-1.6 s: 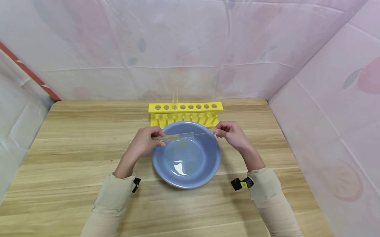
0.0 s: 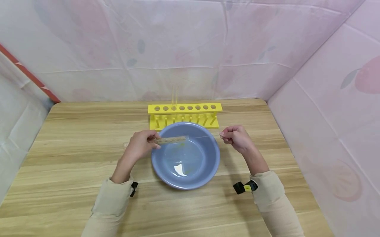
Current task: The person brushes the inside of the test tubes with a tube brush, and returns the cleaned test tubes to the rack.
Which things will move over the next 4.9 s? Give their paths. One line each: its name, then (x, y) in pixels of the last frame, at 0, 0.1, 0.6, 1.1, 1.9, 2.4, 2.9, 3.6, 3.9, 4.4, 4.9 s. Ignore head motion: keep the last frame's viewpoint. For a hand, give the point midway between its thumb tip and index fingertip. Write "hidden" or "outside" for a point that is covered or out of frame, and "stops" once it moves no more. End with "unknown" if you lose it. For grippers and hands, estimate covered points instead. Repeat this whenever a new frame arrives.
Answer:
wire-handled tube brush: (184, 139) (185, 139) (187, 137) (189, 138) (195, 138) (198, 138) (205, 138) (201, 139) (199, 139) (186, 140) (179, 138)
clear glass test tube: (157, 141) (156, 141) (157, 142) (156, 142) (152, 144) (149, 145) (146, 145) (147, 145) (148, 146) (152, 145) (153, 141)
left hand: (164, 144) (163, 145) (161, 145) (160, 145) (156, 148) (153, 148) (151, 148) (153, 148) (155, 149) (158, 147) (161, 143)
right hand: (228, 136) (229, 136) (231, 131) (233, 135) (240, 135) (242, 133) (248, 134) (243, 135) (240, 135) (228, 135) (219, 134)

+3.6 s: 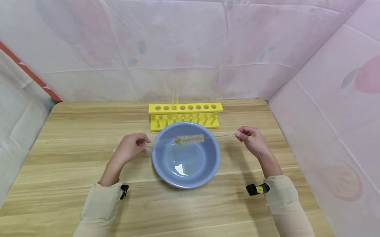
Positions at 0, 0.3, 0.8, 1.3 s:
wire-handled tube brush: (202, 138) (199, 138) (186, 140) (179, 137)
left hand: (153, 148) (156, 148) (158, 146) (162, 143)
right hand: (243, 135) (240, 135) (228, 135) (220, 133)

